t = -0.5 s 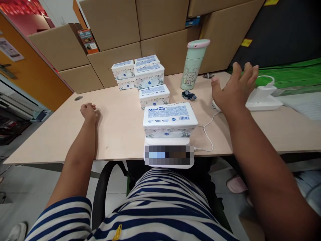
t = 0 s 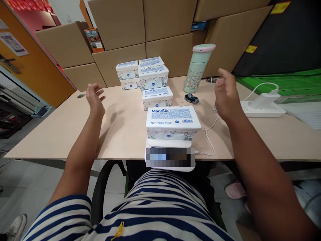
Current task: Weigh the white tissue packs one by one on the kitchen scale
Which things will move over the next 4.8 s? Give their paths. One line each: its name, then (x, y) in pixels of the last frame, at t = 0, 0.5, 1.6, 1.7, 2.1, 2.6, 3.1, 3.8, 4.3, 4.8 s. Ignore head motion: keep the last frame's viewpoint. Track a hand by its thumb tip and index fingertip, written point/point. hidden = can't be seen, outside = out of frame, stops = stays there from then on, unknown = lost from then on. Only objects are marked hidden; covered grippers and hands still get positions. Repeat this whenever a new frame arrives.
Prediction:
white tissue pack: (172, 123) (172, 123) (172, 123) (172, 123) (172, 123) (172, 123) (172, 123) (172, 123) (167, 124) (166, 117)
left hand: (89, 85)/(98, 89) (143, 114)/(146, 93) (146, 113)/(155, 116) (146, 113)/(155, 116) (148, 114)/(156, 116) (142, 123)/(144, 105) (143, 122)/(144, 104) (137, 123)/(141, 101) (158, 133)/(152, 102) (157, 124)/(145, 96)
right hand: (217, 80)/(215, 71) (198, 107)/(185, 85) (190, 106)/(177, 117) (188, 105)/(178, 117) (189, 106)/(178, 117) (204, 99)/(185, 106) (204, 100)/(184, 105) (216, 105)/(190, 92) (174, 132)/(186, 87) (169, 130)/(188, 85)

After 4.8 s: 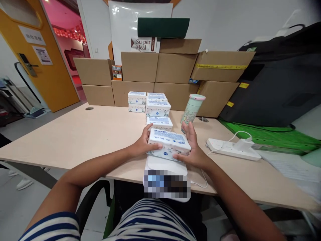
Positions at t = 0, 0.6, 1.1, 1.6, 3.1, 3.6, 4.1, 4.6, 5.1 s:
white tissue pack: (169, 143) (163, 129) (160, 115) stops
white tissue pack: (137, 98) (137, 98) (137, 98) (137, 98) (127, 104) (141, 130) (171, 143) (174, 146) (174, 146)
left hand: (162, 148)/(152, 122) (156, 136)/(141, 115) (132, 121)/(120, 112) (130, 123)/(122, 114) (126, 128)/(118, 121) unknown
right hand: (171, 156)/(189, 121) (167, 138)/(186, 110) (161, 122)/(170, 105) (151, 127)/(154, 112) (130, 109)/(123, 99) (150, 148)/(139, 120) (179, 159)/(168, 140) (202, 142)/(192, 123) (201, 136)/(178, 126)

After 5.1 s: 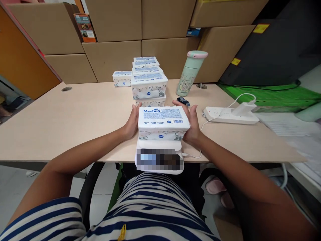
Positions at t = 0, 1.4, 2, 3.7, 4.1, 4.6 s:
white tissue pack: (162, 123) (161, 130) stops
left hand: (133, 103)/(145, 100) (137, 100)/(153, 104) (138, 103)/(150, 106) (135, 104)/(145, 110) (128, 111)/(135, 101) (143, 153)/(152, 124)
right hand: (195, 106)/(169, 98) (198, 95)/(173, 103) (194, 97)/(172, 106) (208, 109)/(182, 103) (199, 123)/(179, 106) (213, 145)/(189, 112)

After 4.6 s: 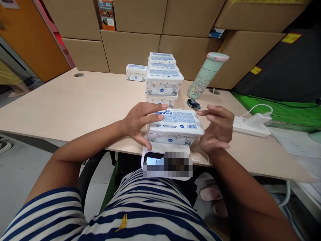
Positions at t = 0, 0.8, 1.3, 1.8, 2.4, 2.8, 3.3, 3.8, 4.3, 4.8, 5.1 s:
white tissue pack: (175, 127) (171, 121) (166, 108) (166, 109) (166, 108) stops
left hand: (149, 146)/(163, 118) (159, 135)/(165, 124) (152, 116)/(155, 107) (152, 115)/(156, 107) (151, 113)/(157, 107) (152, 114)/(155, 111) (154, 122)/(157, 113) (156, 124)/(158, 111) (156, 117)/(156, 100) (158, 117)/(156, 100) (157, 117)/(154, 99)
right hand: (223, 148)/(204, 112) (173, 132)/(182, 116) (178, 118)/(175, 111) (174, 122)/(182, 109) (175, 123)/(180, 123) (175, 123)/(178, 125) (171, 122)/(174, 122) (172, 120)/(178, 116) (174, 119)/(179, 116) (175, 119)/(184, 109) (174, 121)/(183, 109)

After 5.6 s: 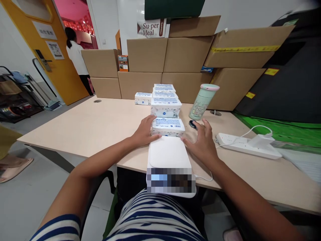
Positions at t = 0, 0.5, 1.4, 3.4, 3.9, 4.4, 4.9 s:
white tissue pack: (143, 98) (143, 98) (143, 98) (135, 104) (132, 106) (102, 137) (143, 123)
left hand: (161, 136)/(158, 117) (152, 204)/(164, 172) (150, 193)/(153, 155) (117, 146)/(111, 136) (115, 146)/(106, 131) (65, 134)/(70, 127) unknown
right hand: (182, 137)/(191, 123) (179, 180)/(183, 144) (179, 200)/(190, 172) (132, 110)/(135, 101) (129, 114)/(132, 101) (110, 142)/(97, 131) (153, 139)/(146, 116)

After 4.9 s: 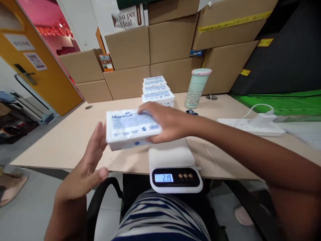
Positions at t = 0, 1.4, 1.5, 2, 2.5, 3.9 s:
white tissue pack: (133, 128) (172, 149) stops
right hand: (148, 141)/(136, 118) (208, 110)/(198, 107) (204, 110)/(195, 108) (193, 112)/(182, 108) (189, 112)/(179, 106) (198, 111)/(187, 107)

